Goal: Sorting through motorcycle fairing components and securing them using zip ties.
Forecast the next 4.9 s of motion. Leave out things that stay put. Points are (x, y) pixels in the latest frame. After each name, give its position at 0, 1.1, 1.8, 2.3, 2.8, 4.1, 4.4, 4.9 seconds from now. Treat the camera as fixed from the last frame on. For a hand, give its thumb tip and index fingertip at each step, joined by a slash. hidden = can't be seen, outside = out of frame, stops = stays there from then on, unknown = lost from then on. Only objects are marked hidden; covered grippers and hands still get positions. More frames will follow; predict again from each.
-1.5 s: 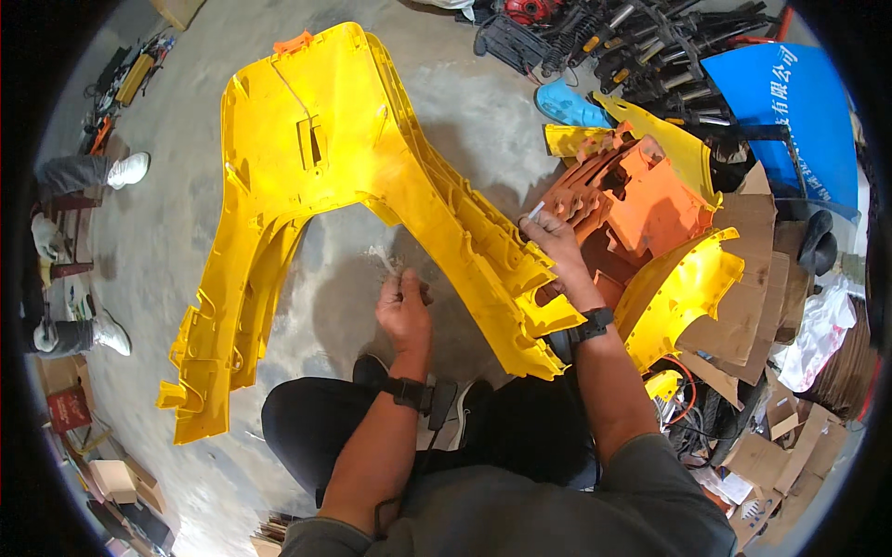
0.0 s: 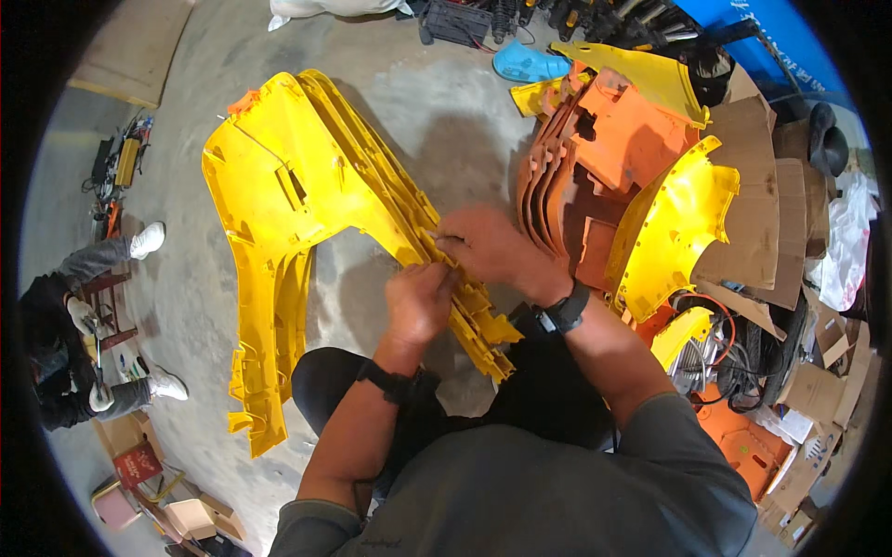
thin white plastic tie: hidden (442, 261) (435, 249) (433, 247) (420, 252) hidden (416, 261) (416, 276)
left hand: (453, 276)/(448, 276) (439, 271)/(439, 266) (435, 262)/(435, 257) (428, 260)/(427, 256) (417, 260)/(414, 260) (422, 266)/(422, 262) (420, 270)/(420, 266) (421, 278)/(414, 278)
right hand: (444, 241)/(450, 236) (453, 271)/(453, 261) (444, 257)/(446, 248) (442, 255)/(438, 244) (439, 252)/(440, 241) (435, 266)/(435, 250) (437, 267)/(439, 258) (434, 275)/(432, 268)

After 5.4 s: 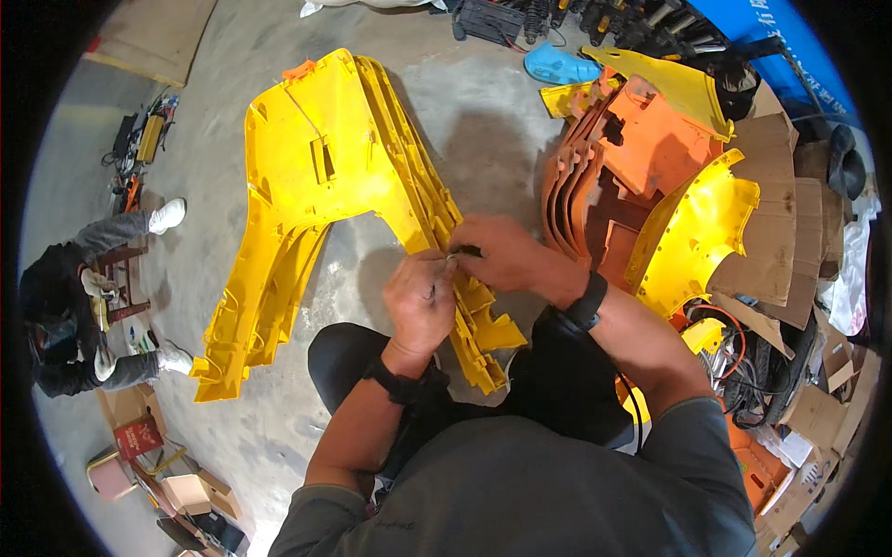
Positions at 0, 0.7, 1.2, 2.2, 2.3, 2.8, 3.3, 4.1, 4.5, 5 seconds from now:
thin white plastic tie: (447, 260) (455, 258) (456, 255) (457, 258) (457, 257) (460, 259) (456, 259) (482, 239) (471, 249) (469, 254)
left hand: (447, 267)/(447, 266) (445, 260)/(437, 261) (449, 256)/(442, 256) (451, 262)/(449, 261) (452, 265)/(449, 262) (454, 270)/(456, 266) (445, 267)/(443, 263) (432, 269)/(426, 279) (459, 261)/(440, 269) (464, 264)/(461, 266)
right hand: (460, 260)/(457, 247) (465, 259)/(464, 249) (464, 258)/(467, 249) (464, 264)/(468, 239) (464, 263)/(465, 238) (468, 268)/(462, 249) (474, 256)/(466, 246) (508, 228)/(510, 225) (495, 239)/(496, 233) (486, 244)/(488, 236)

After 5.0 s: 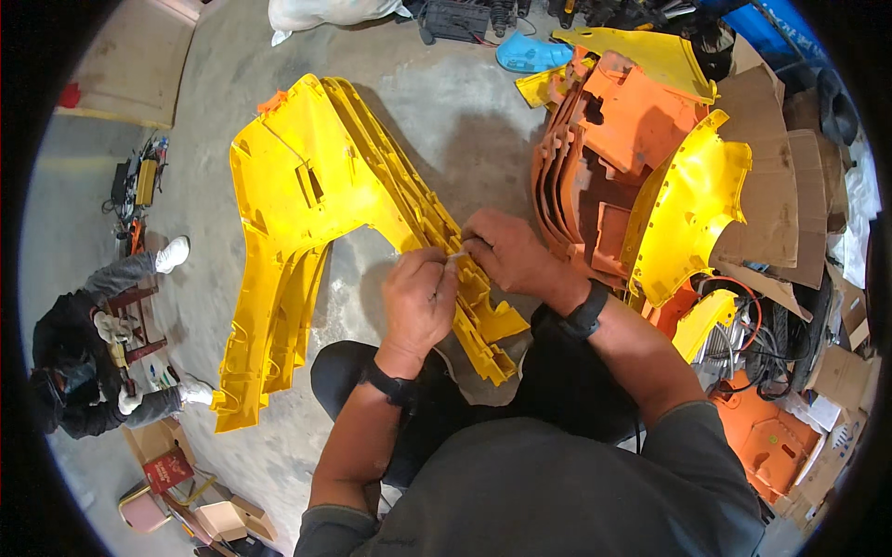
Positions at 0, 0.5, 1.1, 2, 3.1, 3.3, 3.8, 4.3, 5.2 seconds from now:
thin white plastic tie: (454, 258) (446, 270) (450, 278) (457, 276) (458, 279) (457, 277) (459, 280) (461, 286) (450, 258)
left hand: (450, 268)/(446, 270) (434, 283)/(434, 288) (440, 286)/(441, 294) (443, 289)/(441, 296) (443, 286)/(443, 281) (442, 285)/(440, 275) (449, 286)/(450, 281) (449, 296)/(454, 292) (440, 265)/(439, 259)
right hand: (471, 245)/(471, 236) (466, 251)/(467, 244) (460, 256)/(458, 251) (467, 259)/(465, 258) (466, 254)/(462, 253) (466, 253)/(461, 251) (467, 257)/(464, 255) (470, 268)/(468, 267) (460, 258)/(460, 250)

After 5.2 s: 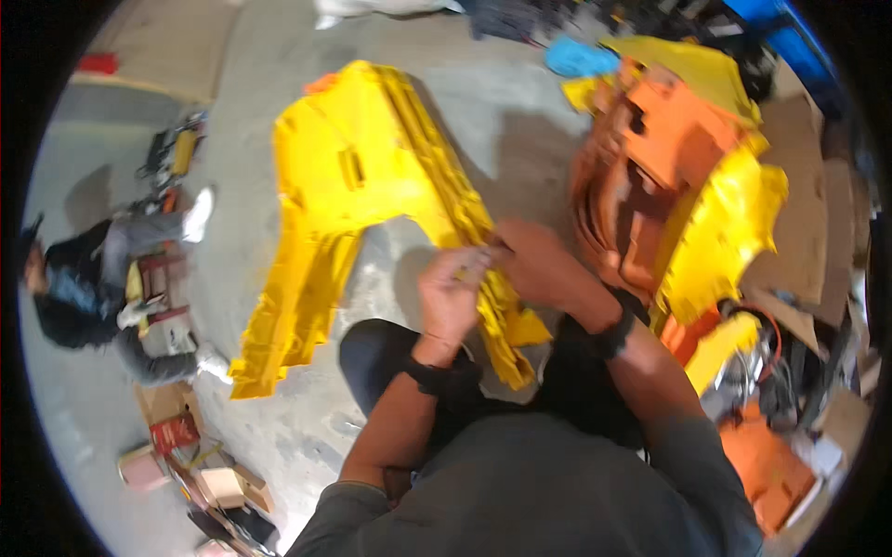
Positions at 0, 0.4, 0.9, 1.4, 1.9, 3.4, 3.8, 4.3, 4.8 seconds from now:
stack of yellow U-shaped fairings: (386, 195) (370, 201) (363, 205) (363, 204) (366, 204) (380, 201) (399, 192) (407, 196) (408, 196)
left hand: (478, 259)/(478, 253) (498, 257)/(500, 243) (502, 256)/(499, 248) (504, 256)/(500, 248) (501, 255)/(497, 250) (497, 256)/(500, 253) (478, 258)/(485, 255) (484, 260)/(485, 258) (479, 257)/(482, 249)
right hand: (498, 254)/(499, 247) (508, 247)/(508, 238) (505, 244)/(502, 233) (511, 242)/(504, 237) (510, 244)/(509, 238) (507, 257)/(510, 248) (495, 259)/(495, 245) stops

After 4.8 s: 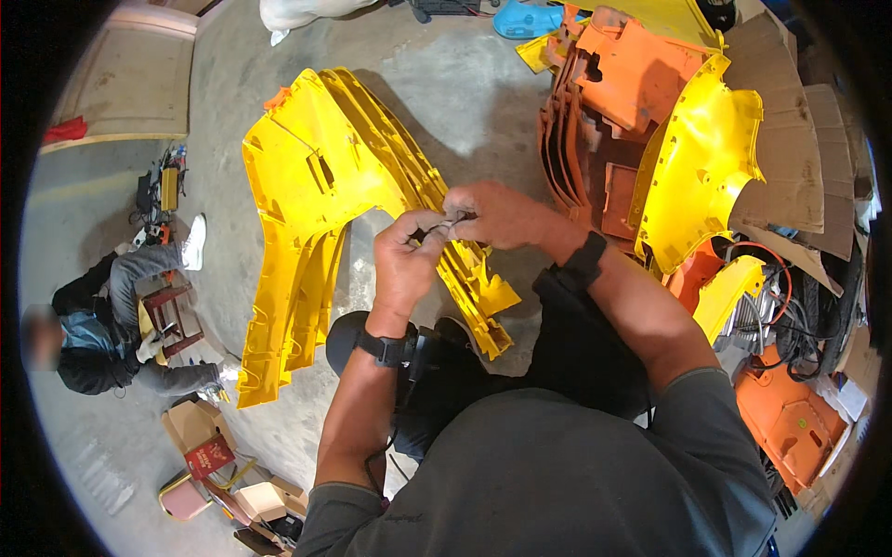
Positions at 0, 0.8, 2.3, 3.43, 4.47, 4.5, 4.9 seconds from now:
stack of yellow U-shaped fairings: (361, 189) (360, 189) (355, 200) (331, 207) (326, 208) (327, 208) (337, 205)
thin white plastic tie: (447, 224) (444, 234) (442, 256) (455, 250) (455, 241) (456, 241) (467, 245)
left hand: (442, 234)/(442, 226) (430, 241)/(434, 234) (410, 261)/(416, 254) (425, 253)/(432, 249) (440, 253)/(441, 244) (439, 252)/(441, 245) (451, 257)/(451, 247)
right hand: (457, 235)/(456, 221) (457, 227)/(453, 225) (455, 227)/(450, 230) (471, 219)/(467, 221) (472, 209)/(469, 213) (472, 209)/(469, 213) (478, 214)/(474, 216)

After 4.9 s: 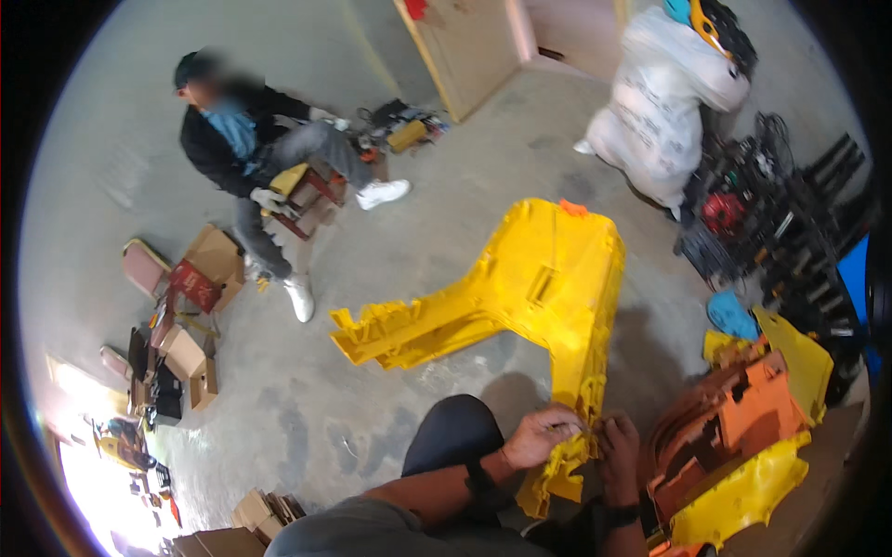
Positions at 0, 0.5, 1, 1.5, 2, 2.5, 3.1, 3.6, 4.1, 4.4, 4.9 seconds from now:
stack of yellow U-shaped fairings: (542, 324) (565, 327) (562, 334) (561, 336) (564, 339) (569, 340) (572, 342) (580, 346) (581, 347) (576, 344) (571, 342)
thin white plastic tie: (587, 432) (573, 421) (559, 432) (555, 429) (557, 429) (567, 431) (560, 432) (566, 423) stops
left hand: (573, 430)/(580, 425) (558, 411)/(563, 411) (542, 415)/(546, 416) (544, 420)/(548, 413) (543, 431)/(550, 424) (562, 432)/(565, 431) (556, 432)/(559, 428) (559, 426)/(559, 422) (556, 422)/(558, 418) (557, 425)/(558, 420) (562, 431)/(562, 423)
right hand: (610, 419)/(606, 418) (596, 411)/(590, 411) (577, 423)/(573, 424) (580, 422)/(575, 422) (580, 420)/(574, 421) (585, 419)/(576, 420) (577, 420)/(570, 418) (579, 429)/(579, 427) (574, 429)/(575, 426) (570, 422)/(570, 419) (578, 424)/(582, 412)

